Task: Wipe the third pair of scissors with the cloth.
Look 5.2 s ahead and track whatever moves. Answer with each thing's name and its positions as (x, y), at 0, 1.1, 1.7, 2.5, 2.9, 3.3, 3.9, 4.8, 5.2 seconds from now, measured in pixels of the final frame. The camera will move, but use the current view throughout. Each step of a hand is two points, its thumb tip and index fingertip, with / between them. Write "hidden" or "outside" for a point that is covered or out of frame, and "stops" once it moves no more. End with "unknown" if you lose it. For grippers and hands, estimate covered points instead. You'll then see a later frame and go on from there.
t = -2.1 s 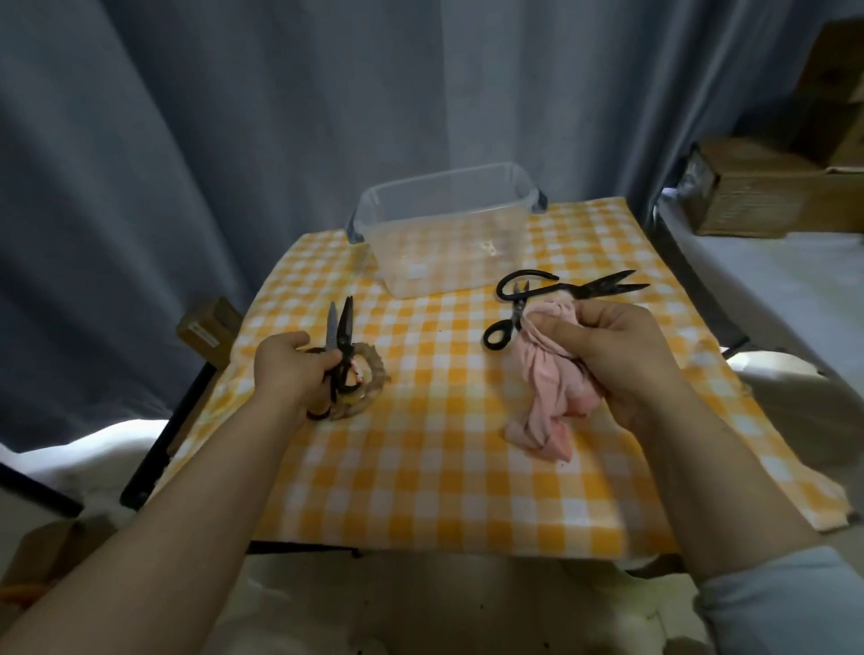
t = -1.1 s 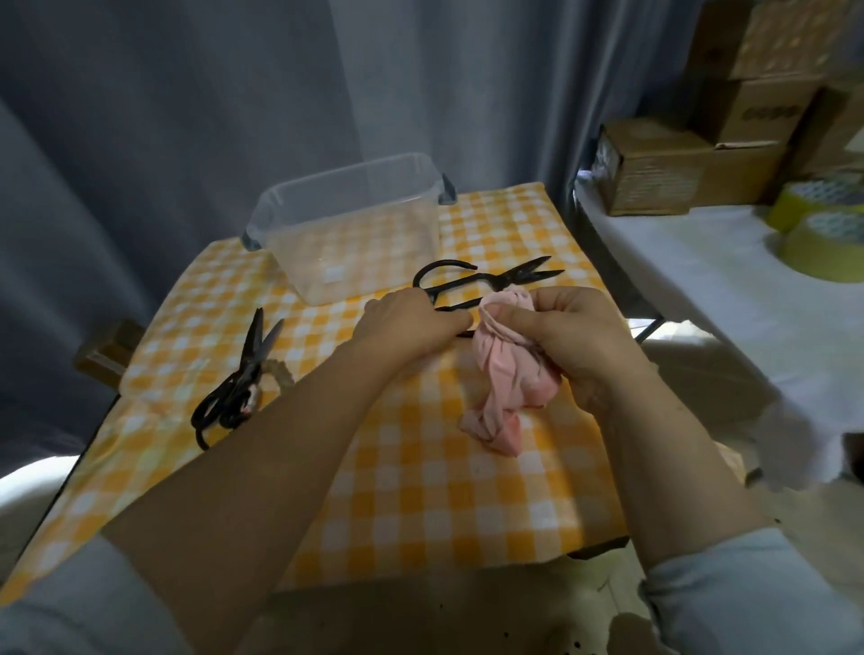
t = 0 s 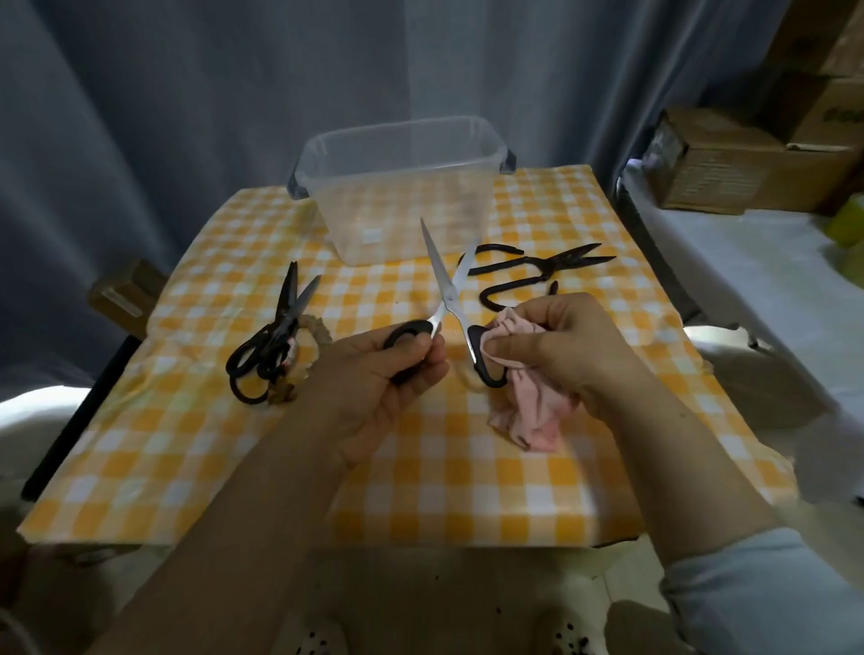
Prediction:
pink cloth: (531, 392) (444, 331) (470, 377) (419, 330) (404, 320) (409, 330) (407, 324) (429, 342) (449, 323)
black-handled scissors with silver blades: (450, 298) (416, 327) (418, 322) (435, 326) (422, 324) (429, 329) (425, 325) (421, 332) (431, 338)
left hand: (428, 345)/(442, 330) (422, 342)/(427, 363) (424, 338)/(429, 356) (451, 345)/(442, 374) (444, 340)/(437, 369) (445, 350)/(447, 369) (437, 347)/(432, 363) (438, 351)/(437, 362) (447, 357)/(452, 362)
right hand: (482, 346)/(486, 341) (439, 322)/(429, 325) (444, 331)/(428, 326) (437, 322)/(446, 323) (436, 323)/(423, 303) (430, 336)/(433, 328) (434, 323)/(424, 311) (428, 339)/(421, 324) (431, 320)/(435, 320)

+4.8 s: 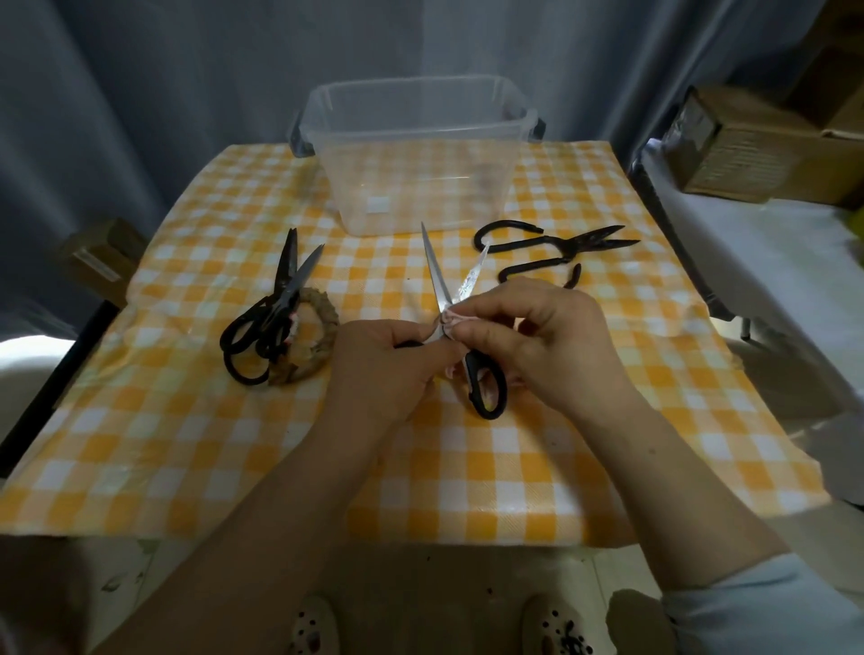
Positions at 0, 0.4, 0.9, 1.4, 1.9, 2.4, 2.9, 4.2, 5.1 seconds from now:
pink cloth: (456, 324) (479, 304) (462, 335) (462, 328) (459, 369) (461, 355) (463, 356) (483, 354) (473, 339)
black-handled scissors with silver blades: (448, 313) (458, 320) (454, 317) (456, 320) (447, 313) (445, 306) (449, 316) (454, 282) (435, 313)
left hand: (464, 335)/(464, 347) (474, 341)/(481, 347) (467, 340)/(469, 354) (476, 332)/(481, 355) (464, 334)/(466, 348) (460, 326)/(461, 331) (466, 329)/(465, 343) (379, 297)/(388, 289) (443, 339)/(442, 324)
right hand: (455, 321)/(448, 304) (459, 300)/(463, 300) (459, 306)/(456, 307) (458, 301)/(468, 305) (449, 308)/(453, 312) (461, 306)/(469, 309) (459, 297)/(469, 304) (461, 346)/(474, 329) (450, 299)/(436, 294)

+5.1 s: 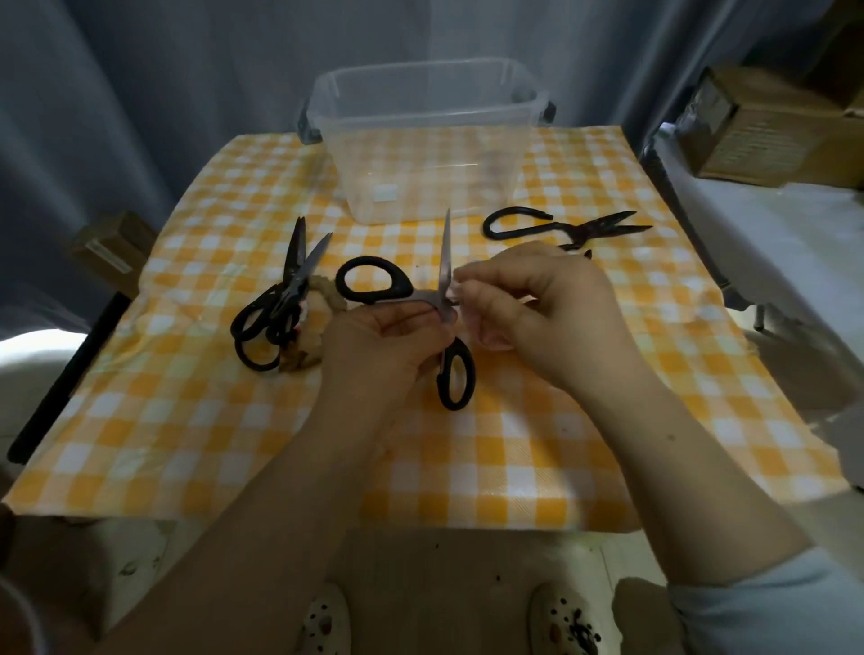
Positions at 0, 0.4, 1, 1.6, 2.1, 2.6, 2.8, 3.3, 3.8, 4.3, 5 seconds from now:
pink cloth: (483, 324) (449, 320) (474, 297) (482, 295) (466, 297) (485, 292) (464, 304) (484, 291) (516, 335) (486, 320) (483, 327)
black-handled scissors with silver blades: (444, 298) (445, 310) (460, 317) (447, 305) (451, 304) (461, 315) (451, 307) (466, 315) (423, 285) (429, 280) (410, 278)
left hand: (453, 325)/(452, 309) (449, 334)/(460, 317) (465, 343)/(471, 327) (448, 330)/(447, 313) (451, 330)/(456, 317) (459, 339)/(474, 328) (454, 332)/(467, 315) (464, 339)/(475, 322) (429, 311)/(435, 297) (442, 310)/(437, 290) (427, 304)/(420, 283)
right hand: (459, 284)/(445, 278) (444, 314)/(444, 315) (461, 290)/(466, 297) (467, 288)/(469, 294) (461, 290)/(459, 297) (468, 288)/(473, 297) (453, 298)/(456, 304) (468, 285)/(472, 293) (491, 246)/(497, 255) (485, 280)/(480, 266) (494, 277)/(509, 270)

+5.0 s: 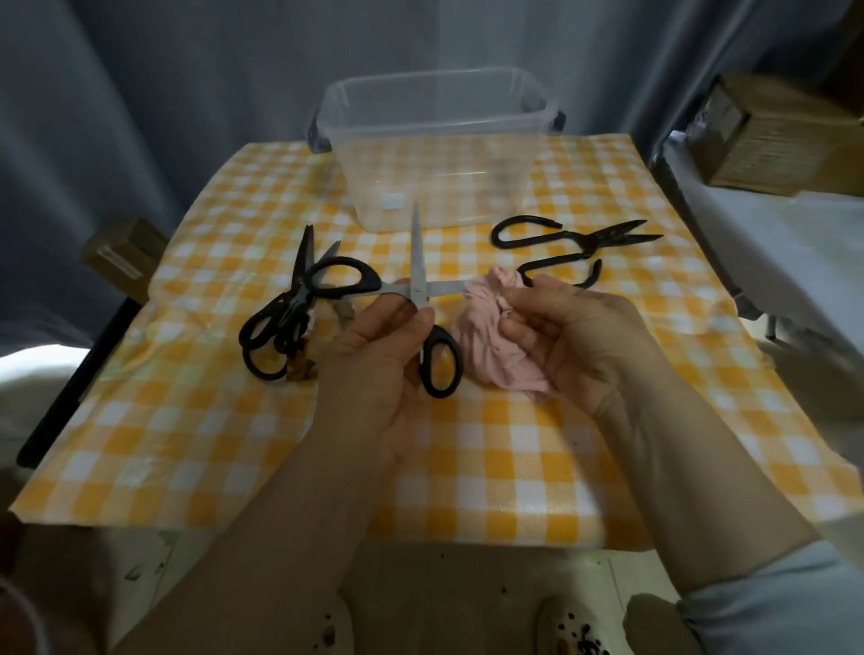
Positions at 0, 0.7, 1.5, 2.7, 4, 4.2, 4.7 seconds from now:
pink cloth: (491, 338) (517, 319) (498, 361) (517, 366) (490, 349) (491, 349) (504, 362)
black-handled scissors with silver blades: (419, 289) (441, 297) (464, 311) (467, 306) (458, 303) (463, 304) (456, 306)
left hand: (436, 315)/(428, 294) (442, 319)/(438, 289) (461, 344)/(474, 292) (463, 342)/(466, 288) (463, 327)/(466, 292) (463, 328)/(459, 292) (460, 330)/(456, 296)
right hand: (503, 288)/(518, 280) (533, 258)/(517, 259) (460, 323)/(469, 326) (481, 336)/(471, 311) (464, 300)/(482, 306) (486, 276)/(486, 281) (463, 317)/(465, 311)

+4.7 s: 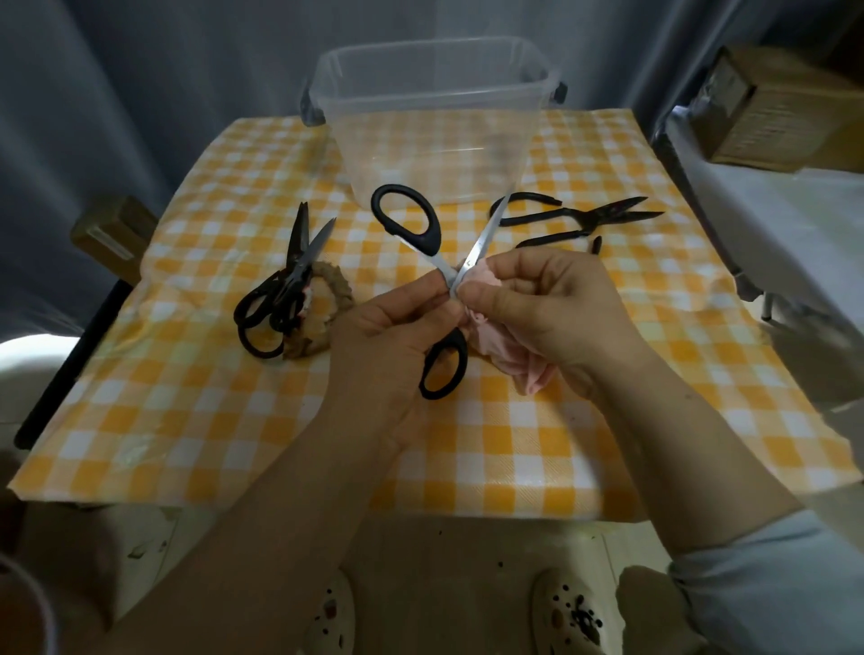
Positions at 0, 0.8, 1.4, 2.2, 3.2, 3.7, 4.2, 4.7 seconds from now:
pink cloth: (504, 338) (502, 336) (512, 343) (509, 345) (513, 347) (549, 294) (485, 279) (479, 298)
black-handled scissors with silver blades: (455, 281) (451, 278) (465, 287) (455, 283) (424, 274) (427, 274) (448, 282) (457, 292)
left hand: (459, 305)/(455, 270) (454, 298)/(450, 261) (464, 307)/(460, 275) (449, 303)/(444, 275) (424, 290)/(419, 263) (425, 292)/(424, 263) (452, 306)/(450, 272) (462, 317)/(473, 284)
right hand: (462, 292)/(464, 286) (469, 270)/(460, 278) (472, 294)/(467, 293) (469, 299)/(468, 295) (473, 294)/(498, 324) (540, 248)/(522, 217) (462, 281)/(467, 243) (458, 295)/(466, 286)

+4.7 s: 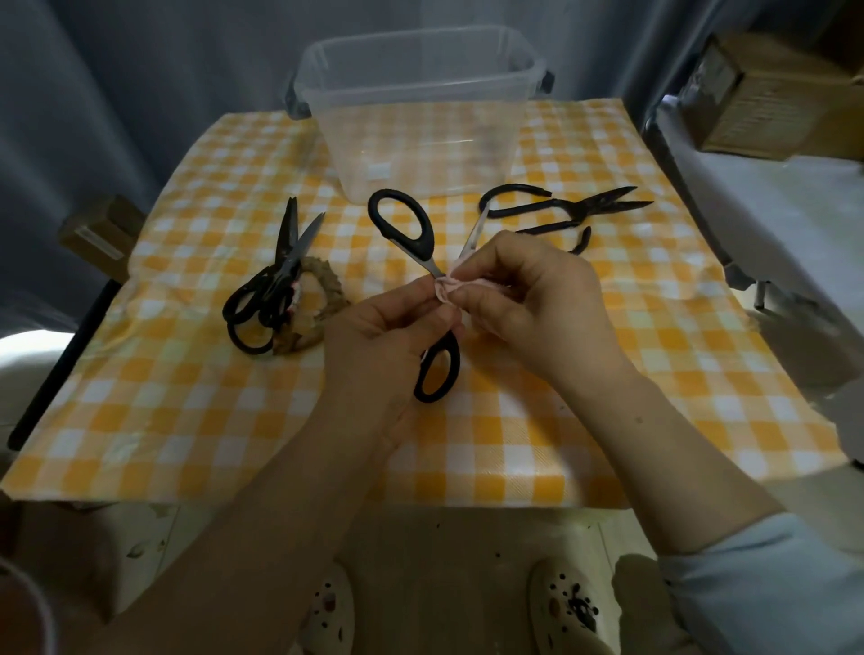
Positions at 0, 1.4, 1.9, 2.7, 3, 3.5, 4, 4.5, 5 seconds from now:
pink cloth: (466, 289) (497, 325) (502, 336) (497, 338) (496, 342) (500, 344) (560, 317) (526, 315) (501, 326)
black-handled scissors with silver blades: (444, 284) (444, 279) (451, 275) (443, 275) (448, 282) (450, 283) (407, 260) (454, 282) (451, 283)
left hand: (450, 309)/(460, 275) (445, 300)/(439, 266) (452, 297)/(451, 258) (440, 296)/(434, 261) (445, 302)/(440, 269) (446, 299)/(440, 270) (401, 274)/(405, 259) (446, 293)/(452, 275) (448, 287)/(455, 267)
right hand: (445, 287)/(453, 277) (464, 284)/(456, 280) (457, 276)/(446, 291) (455, 289)/(447, 295) (452, 290)/(450, 300) (458, 290)/(456, 301) (529, 244)/(521, 262) (488, 267)/(481, 259) (480, 268)/(460, 269)

